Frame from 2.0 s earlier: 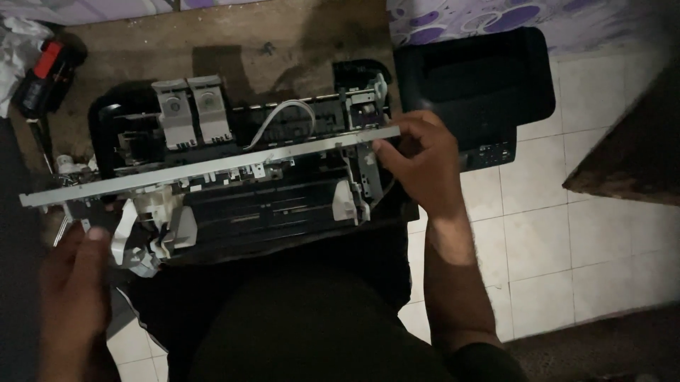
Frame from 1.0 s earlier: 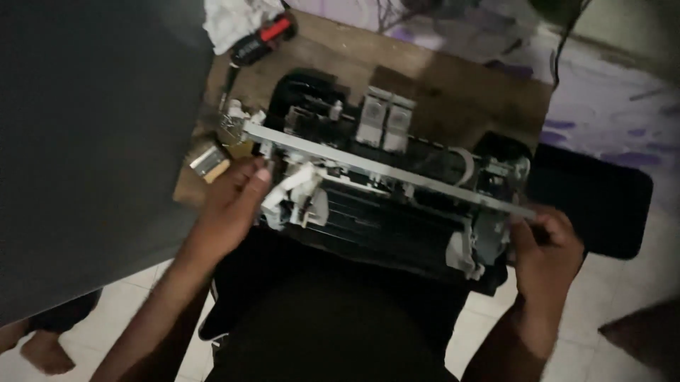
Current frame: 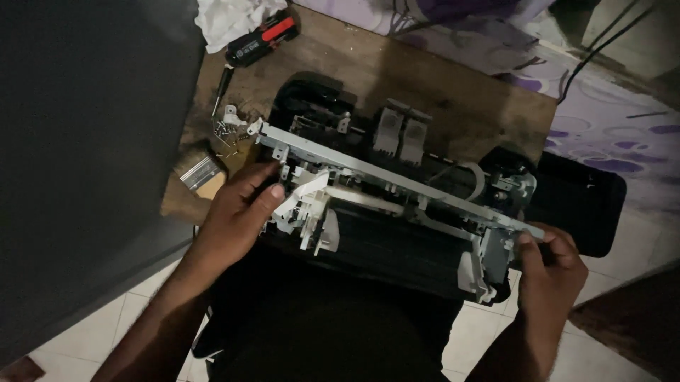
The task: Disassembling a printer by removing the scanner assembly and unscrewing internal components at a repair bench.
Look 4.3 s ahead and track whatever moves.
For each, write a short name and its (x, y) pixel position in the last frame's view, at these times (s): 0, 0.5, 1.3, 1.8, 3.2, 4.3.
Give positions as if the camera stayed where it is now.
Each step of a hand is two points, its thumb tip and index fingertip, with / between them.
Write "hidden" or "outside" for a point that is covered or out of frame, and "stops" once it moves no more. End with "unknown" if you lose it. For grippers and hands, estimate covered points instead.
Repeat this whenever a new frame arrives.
left hand: (279, 186)/(277, 161) (275, 206)/(277, 172) (281, 202)/(293, 180) (277, 199)/(280, 173) (264, 194)/(263, 164) (274, 198)/(276, 174)
right hand: (524, 237)/(525, 233) (534, 233)/(531, 231) (540, 225)/(541, 222) (531, 226)/(530, 221) (528, 227)/(531, 222) (518, 234)/(531, 244)

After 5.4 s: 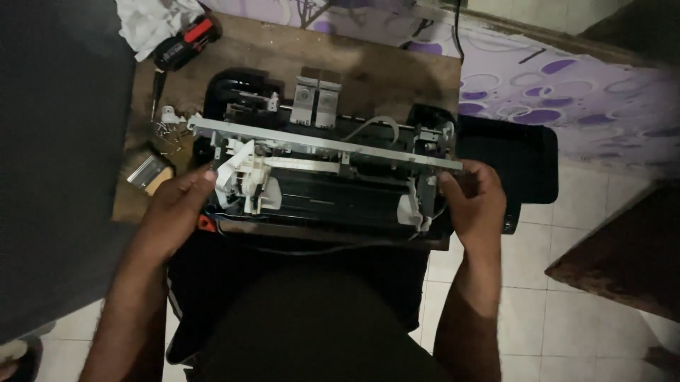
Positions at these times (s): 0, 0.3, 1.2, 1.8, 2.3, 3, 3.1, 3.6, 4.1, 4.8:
metal printer carriage rail assembly: (324, 146) (325, 145) (334, 161) (330, 154) (341, 150) (338, 154) (337, 154) (342, 155) (344, 154) (347, 150)
left hand: (211, 173)/(216, 168) (205, 169)/(211, 157) (205, 118)/(210, 118) (165, 120)/(182, 100) (191, 154)/(186, 111) (201, 167)/(193, 123) (193, 163)/(188, 122) (209, 158)/(198, 126) (208, 151)/(196, 120) (209, 162)/(193, 113)
right hand: (442, 178)/(454, 170) (458, 182)/(474, 164) (452, 173)/(462, 161) (461, 174)/(465, 165) (461, 167)/(466, 159) (459, 168)/(460, 161) (456, 168)/(457, 163) (460, 167)/(463, 158) stops

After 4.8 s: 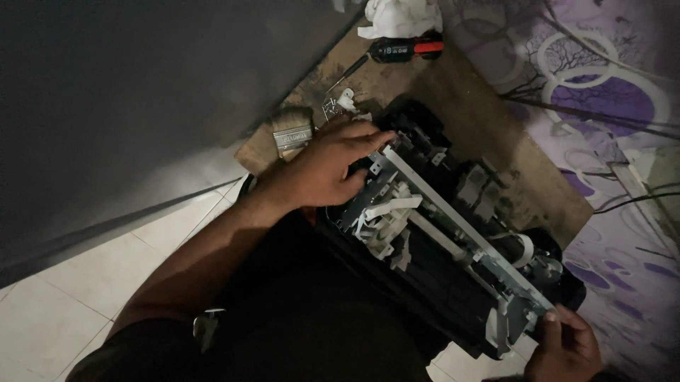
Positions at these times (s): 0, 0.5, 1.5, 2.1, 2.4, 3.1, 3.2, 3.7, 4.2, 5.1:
left hand: (366, 175)/(393, 131) (369, 183)/(389, 143) (366, 168)/(379, 149) (365, 170)/(383, 127) (383, 171)/(395, 145) (370, 154)/(375, 142) (369, 155)/(381, 128) (326, 153)/(308, 178) unknown
right hand: (554, 313)/(559, 308) (550, 308)/(555, 305) (553, 310)/(556, 305) (579, 334)/(588, 316) (567, 334)/(574, 320) (571, 332)/(575, 322) (575, 347)/(589, 332) (538, 352)/(566, 341) (529, 336)/(580, 328) (525, 332)/(565, 322)

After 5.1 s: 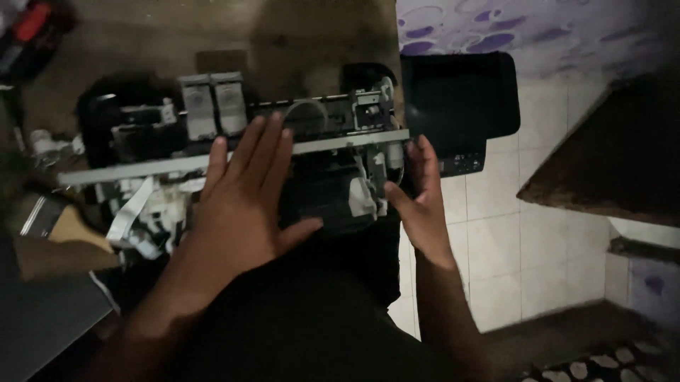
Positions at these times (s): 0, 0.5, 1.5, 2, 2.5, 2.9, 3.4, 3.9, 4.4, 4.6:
black and red screwdriver: (23, 45) (25, 43) (28, 41) outside (74, 286) (257, 327) outside (332, 345) (342, 319) (339, 317)
left hand: (317, 223)/(288, 131) (311, 220)/(278, 144) (56, 66)/(18, 54) (2, 52)/outside (125, 314)/(139, 280) (239, 353)/(245, 295) (171, 314)/(195, 306) (35, 190)/(30, 159) (57, 184)/(44, 156) (53, 186)/(44, 162)
right hand: (385, 183)/(421, 137) (399, 171)/(417, 137) (480, 160)/(471, 135) (495, 175)/(479, 133) (322, 275)/(342, 210) (292, 311)/(268, 280) outside/(278, 342) (347, 341)/(317, 297) (356, 311)/(325, 276) (356, 307)/(323, 276)

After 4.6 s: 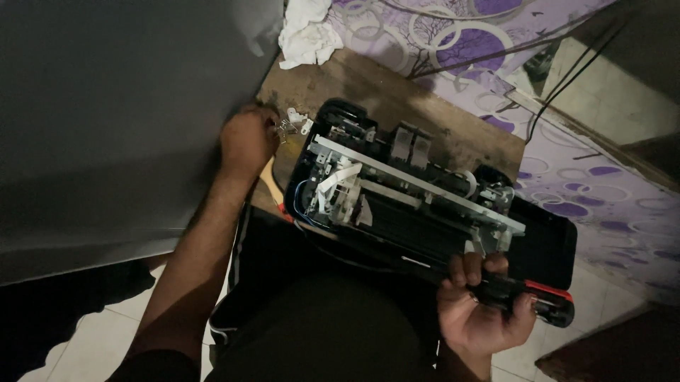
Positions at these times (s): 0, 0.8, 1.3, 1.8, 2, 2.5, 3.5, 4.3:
black and red screwdriver: (514, 296) (519, 302) (527, 305) (526, 301) (557, 317) (632, 361) (632, 353) (627, 321)
small metal screw: hidden hidden hidden hidden (330, 181) (429, 231) hidden hidden
left hand: (269, 135)/(278, 119) (259, 107)/(259, 125) (265, 125)/(273, 123) (271, 128)/(273, 134) (328, 170)/(326, 168) (424, 235)/(442, 208) (425, 244)/(460, 231) (474, 244)/(495, 232)
right hand: (524, 297)/(492, 270) (532, 305)/(498, 275) (538, 307)/(507, 276) (538, 304)/(507, 272) (565, 319)/(532, 282) (629, 368)/(577, 310) (595, 344)/(555, 298) (597, 309)/(560, 276)

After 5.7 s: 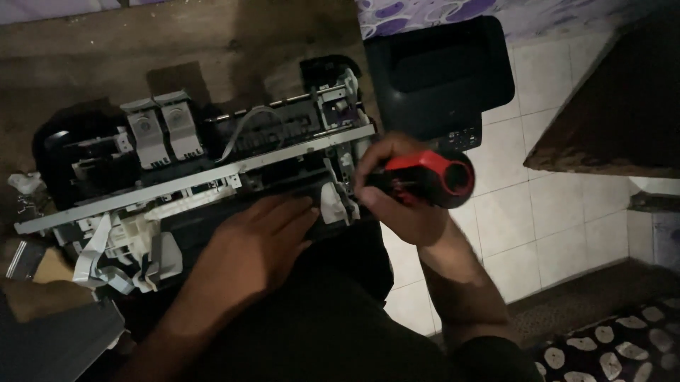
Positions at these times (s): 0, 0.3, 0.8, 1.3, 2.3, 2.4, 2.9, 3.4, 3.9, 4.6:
black and red screwdriver: (419, 178) (407, 174) (395, 175) (389, 176) (370, 188) (372, 182) (366, 186) (376, 202) (380, 214) (385, 192)
left hand: (308, 244)/(318, 215) (306, 243)/(316, 213) (305, 244)/(317, 214) (308, 248)/(316, 218) (373, 225)/(374, 165) (376, 227)/(372, 160) (373, 210)/(370, 176) (385, 228)/(379, 170) (387, 224)/(394, 166) (385, 223)/(386, 175)
right hand: (354, 192)/(355, 177) (346, 185)/(346, 177) (338, 183)/(339, 179) (340, 197)/(348, 173) (368, 218)/(352, 170) (349, 212)/(352, 161) (351, 210)/(363, 161) (352, 248)/(376, 186) (374, 228)/(362, 191) (354, 232)/(391, 176)

